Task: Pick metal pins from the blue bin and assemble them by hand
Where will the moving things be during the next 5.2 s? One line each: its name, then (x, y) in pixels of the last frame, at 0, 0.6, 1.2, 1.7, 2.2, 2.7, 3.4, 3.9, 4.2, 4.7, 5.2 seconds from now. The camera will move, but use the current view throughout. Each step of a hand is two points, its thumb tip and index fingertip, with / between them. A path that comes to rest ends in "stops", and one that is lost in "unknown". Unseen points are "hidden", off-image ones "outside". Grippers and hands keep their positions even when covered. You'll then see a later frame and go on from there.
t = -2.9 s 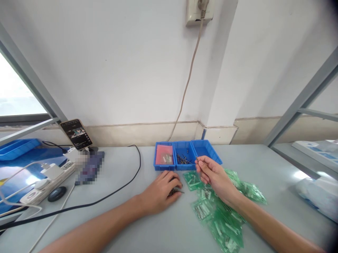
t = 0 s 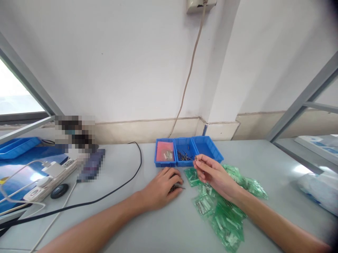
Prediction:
thin metal pin: (195, 159) (194, 159) (195, 159) (190, 164) hidden hidden hidden hidden hidden hidden hidden
thin metal pin: hidden hidden hidden hidden hidden hidden (186, 177) (193, 166) (192, 162) (195, 162) (199, 157)
right hand: (196, 160)/(196, 164) (196, 160)/(194, 165) (195, 161)/(197, 162) (194, 165)/(192, 166) (195, 162)/(190, 158) (190, 176)/(185, 174) (191, 176)/(189, 180) (197, 166)/(197, 167) (198, 163)/(194, 163) (199, 159)/(196, 163) (203, 156)/(195, 151)

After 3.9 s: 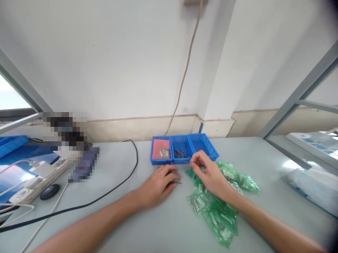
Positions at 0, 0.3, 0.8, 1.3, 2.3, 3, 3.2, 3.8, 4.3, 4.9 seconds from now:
thin metal pin: (189, 163) (188, 160) (191, 159) (195, 154) (192, 156) (188, 161) (188, 159) (194, 154) (189, 155) hidden
left hand: (175, 184)/(181, 181) (175, 184)/(182, 182) (176, 183)/(179, 185) (176, 183)/(179, 184) (175, 184)/(180, 181) (177, 183)/(180, 181) (176, 183)/(180, 183) (175, 184)/(179, 183) (174, 183)/(178, 182) (174, 183)/(174, 182)
right hand: (193, 163)/(193, 165) (194, 160)/(190, 161) (195, 156)/(192, 160) (199, 153)/(191, 148) (196, 155)/(191, 157) (190, 162)/(192, 163) (191, 161)/(191, 162) (196, 153)/(193, 156) (196, 156)/(194, 158) (184, 177)/(183, 175)

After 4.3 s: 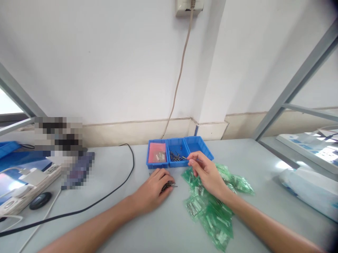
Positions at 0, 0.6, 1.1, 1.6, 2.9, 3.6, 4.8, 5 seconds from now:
thin metal pin: hidden hidden (174, 186) (180, 175) (184, 164) (188, 157) stops
right hand: (191, 159)/(189, 160) (180, 180)/(179, 178) (178, 185)/(180, 187) (182, 174)/(182, 179) (186, 165)/(188, 167) (191, 157)/(189, 159) stops

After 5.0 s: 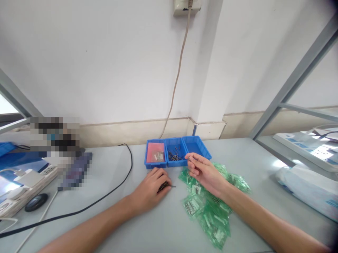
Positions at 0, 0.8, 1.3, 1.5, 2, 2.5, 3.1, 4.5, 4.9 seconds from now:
thin metal pin: hidden hidden hidden hidden hidden (172, 184) (171, 184) (178, 165) (179, 163)
left hand: (169, 186)/(171, 187) (168, 185)/(171, 186) (168, 186)/(171, 186) (168, 185)/(171, 186) (168, 186)/(171, 186) (168, 185)/(168, 186) (168, 184)/(170, 184) (165, 182)/(167, 184) (163, 183)/(163, 186)
right hand: (189, 157)/(187, 158) (188, 156)/(187, 159) (189, 155)/(187, 159) (189, 155)/(189, 156) (188, 156)/(188, 153) (177, 180)/(177, 181) (175, 185)/(177, 186) (183, 167)/(179, 167) (184, 165)/(183, 168)

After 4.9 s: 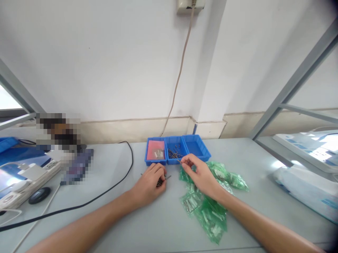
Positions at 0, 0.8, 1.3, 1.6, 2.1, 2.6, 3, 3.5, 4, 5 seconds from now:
left hand: (162, 180)/(163, 182) (164, 178)/(169, 180) stops

